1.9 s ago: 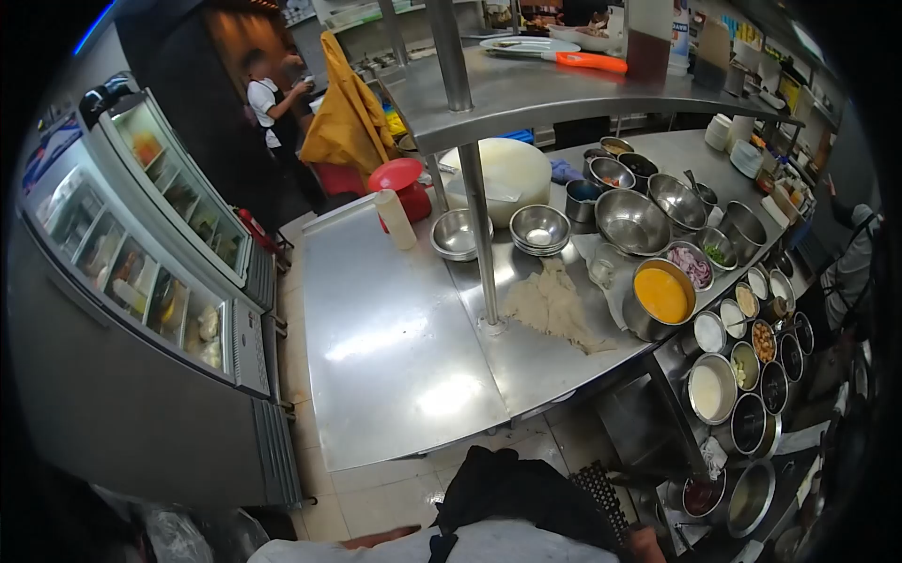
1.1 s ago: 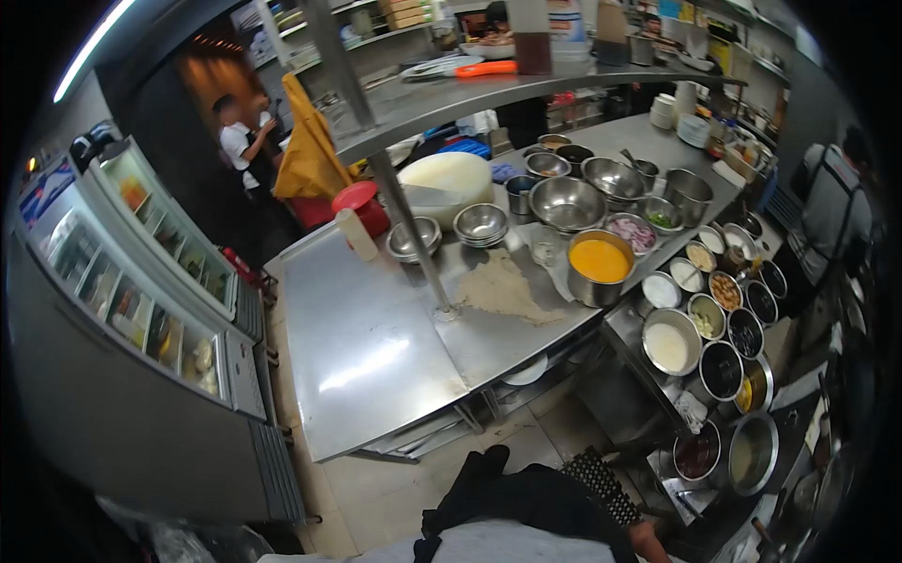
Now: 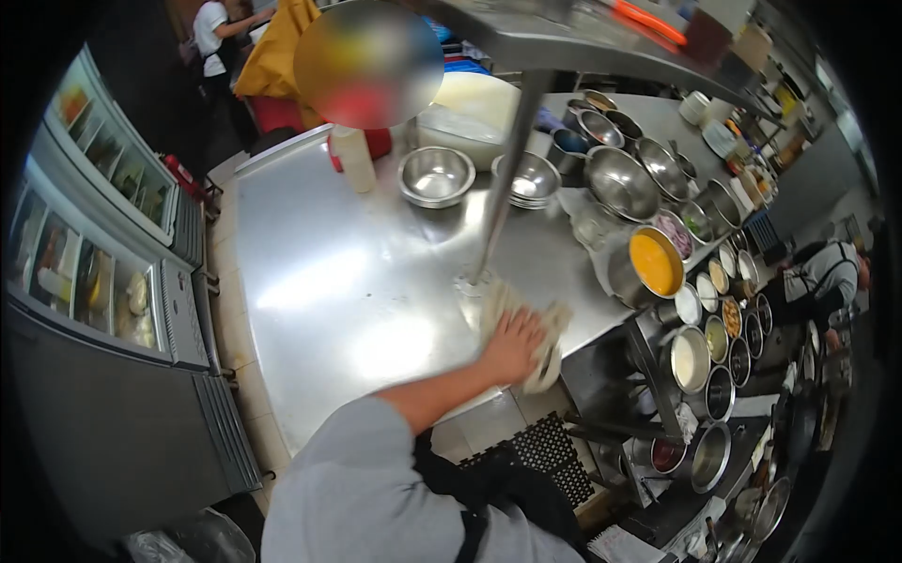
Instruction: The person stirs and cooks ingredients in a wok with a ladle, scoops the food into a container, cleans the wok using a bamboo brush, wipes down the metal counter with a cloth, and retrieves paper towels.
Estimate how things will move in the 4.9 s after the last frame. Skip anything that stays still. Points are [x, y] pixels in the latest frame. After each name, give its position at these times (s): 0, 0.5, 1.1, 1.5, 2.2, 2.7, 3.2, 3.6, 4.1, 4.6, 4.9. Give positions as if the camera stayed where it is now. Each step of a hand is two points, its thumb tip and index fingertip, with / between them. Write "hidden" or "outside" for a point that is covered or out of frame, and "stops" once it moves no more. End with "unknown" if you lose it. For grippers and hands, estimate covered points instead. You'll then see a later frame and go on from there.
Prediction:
beige wiping cloth: [533, 342] [415, 261] [428, 343] [286, 410] [362, 236] [490, 332] [581, 356] [560, 315] [515, 241] stops
left hand: [536, 358]/[540, 325] [414, 272]/[396, 232] [434, 368]/[427, 330] [285, 431]/[273, 413] [386, 220]/[352, 212] [521, 350]/[513, 306] [596, 366]/[614, 359] [583, 304]/[610, 305] [551, 226]/[561, 183] [542, 122]/[538, 137] [540, 123]/[537, 138]
right hand: [554, 535]/[557, 536] [537, 453]/[547, 449] [538, 505]/[542, 496] [549, 493]/[556, 490] [525, 521]/[531, 521] [506, 546]/[510, 550] outside/[503, 561] [521, 556]/[523, 558] [520, 505]/[524, 508] [591, 301]/[600, 288] [591, 232]/[585, 236]

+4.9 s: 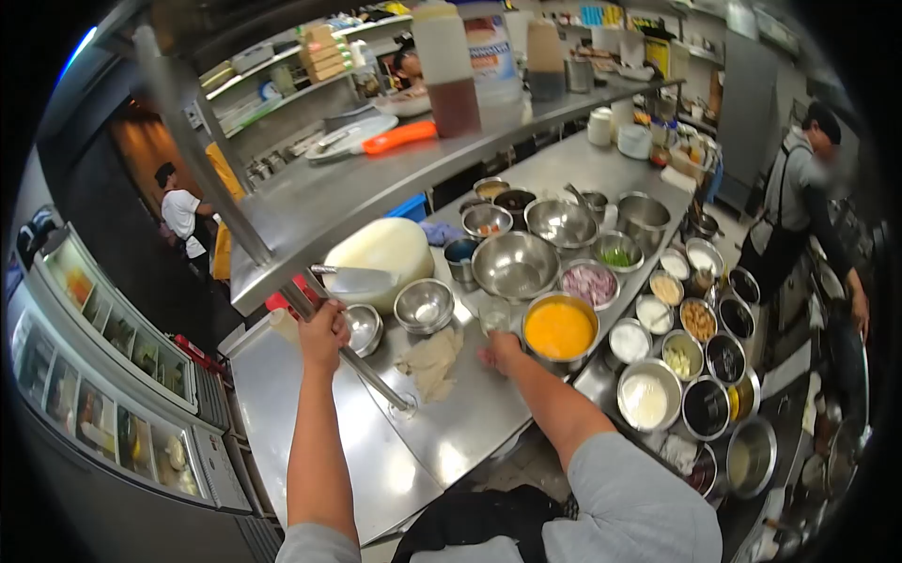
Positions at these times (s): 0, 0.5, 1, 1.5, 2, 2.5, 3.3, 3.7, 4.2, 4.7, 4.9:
clear glass mug: [495, 322] [477, 363] [430, 500] [415, 548] [433, 547] [419, 541] [386, 544] [349, 543] outside [380, 537] [438, 452]
right hand: [488, 329]/[490, 333] [499, 367]/[497, 382] [482, 530]/[499, 520] outside outside outside outside unknown

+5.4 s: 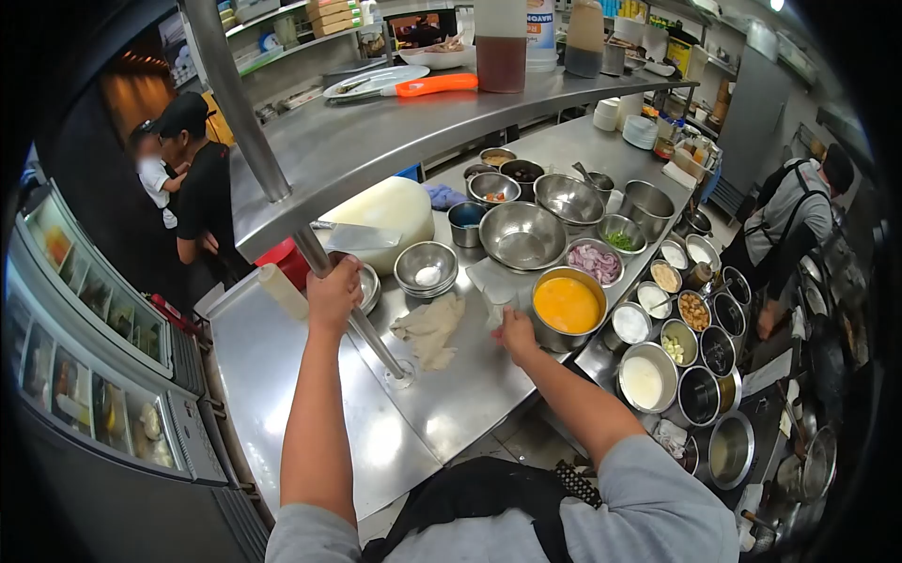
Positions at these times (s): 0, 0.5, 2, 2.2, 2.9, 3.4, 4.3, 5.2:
left hand: [351, 256]/[356, 268] [352, 256]/[357, 267] [344, 249]/[348, 260] [374, 302]/[343, 294] [489, 485]/[488, 479] [696, 468]/[681, 463] [694, 518]/[681, 511] [508, 538]/[515, 531]
right hand: [503, 309]/[499, 321] [501, 367]/[507, 368] outside outside outside outside outside outside

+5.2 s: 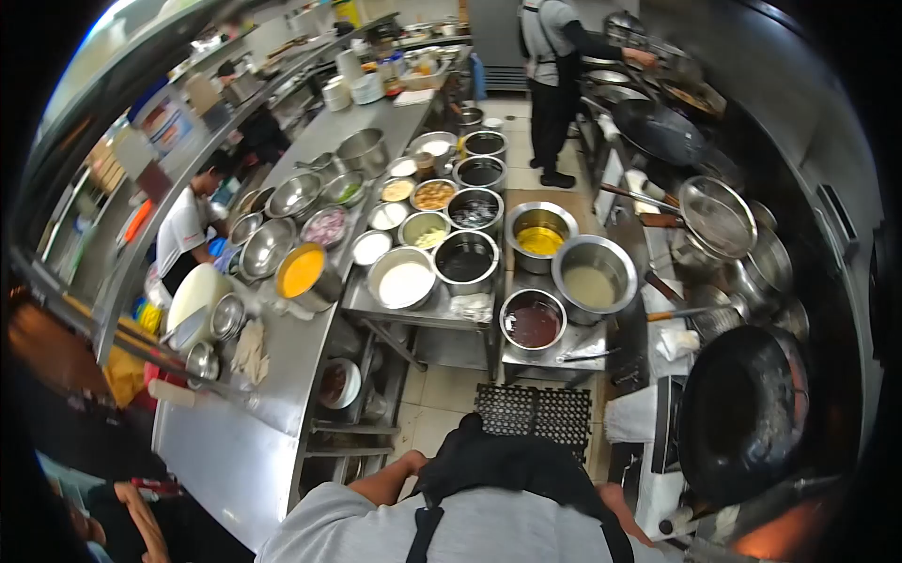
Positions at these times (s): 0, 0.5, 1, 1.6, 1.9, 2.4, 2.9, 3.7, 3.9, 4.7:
left hand: [425, 476]/[433, 467] [457, 426]/[453, 426] [449, 440]/[447, 444] [382, 434]/[388, 442] [381, 480]/[383, 484] [517, 545]/[507, 541] outside outside outside outside
right hand: [591, 487]/[593, 492] [588, 505]/[583, 516] [583, 506]/[583, 515] [492, 405]/[497, 395] [414, 400]/[416, 383] [300, 429]/[289, 416] [150, 358]/[157, 353] [162, 348]/[167, 346] [167, 347]/[169, 341] [147, 380]/[155, 375]

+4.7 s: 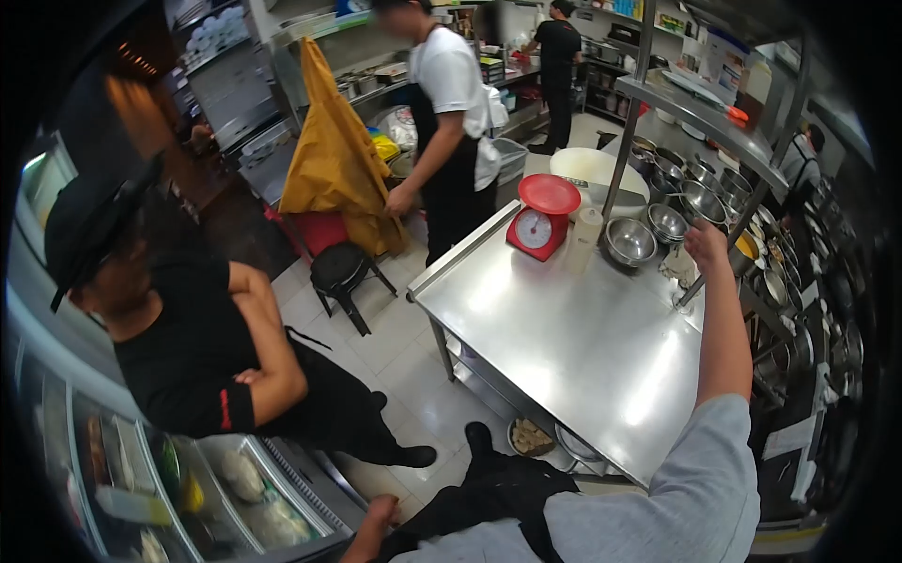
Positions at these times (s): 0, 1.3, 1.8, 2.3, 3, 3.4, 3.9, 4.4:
left hand: [398, 509]/[396, 504] [381, 320]/[382, 322] [368, 302]/[376, 303] [381, 237]/[382, 243] [432, 182]/[428, 185] [452, 191]/[454, 195] [513, 138]/[511, 143] [514, 129]/[512, 133]
right hand: [698, 218]/[695, 220] [648, 114]/[654, 133] [655, 121]/[658, 144] [654, 122]/[659, 148] [669, 150]/[676, 159] [553, 95]/[563, 91] [567, 174]/[575, 182] [594, 123]/[598, 126]

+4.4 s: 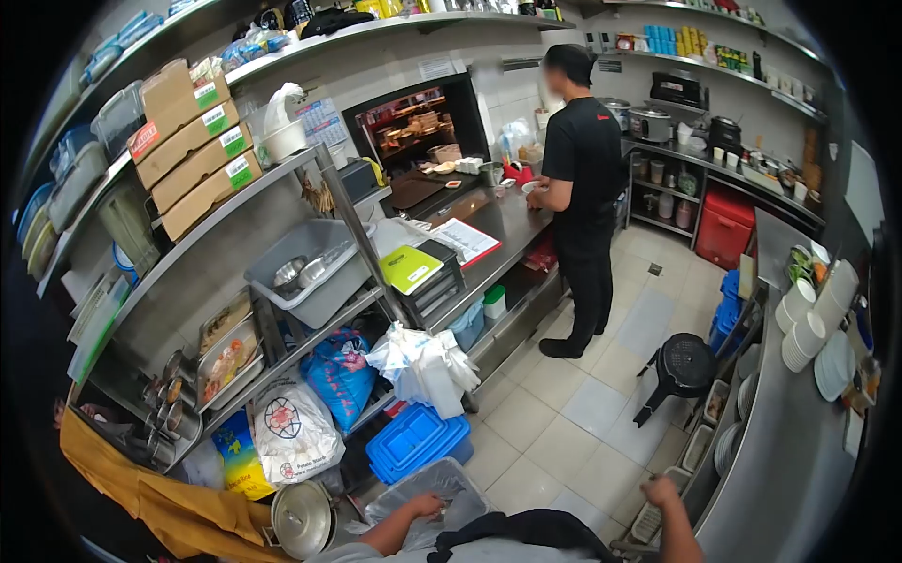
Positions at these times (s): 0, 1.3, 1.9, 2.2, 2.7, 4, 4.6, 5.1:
white paper towel: hidden hidden [287, 92] [274, 93] [277, 96] [291, 99] [382, 348] outside
left hand: [446, 505]/[443, 509] [312, 108]/[303, 112] [283, 92]/[275, 95] [269, 90]/[262, 93] [269, 90]/[263, 99] [261, 89]/[255, 90] [335, 383]/[337, 389] outside
right hand: [640, 488]/[651, 481] [546, 344]/[549, 347] [516, 287]/[519, 288] [527, 283]/[529, 284] [531, 283]/[534, 285] [521, 285]/[523, 286] [494, 352]/[493, 354] [416, 544]/[422, 557]

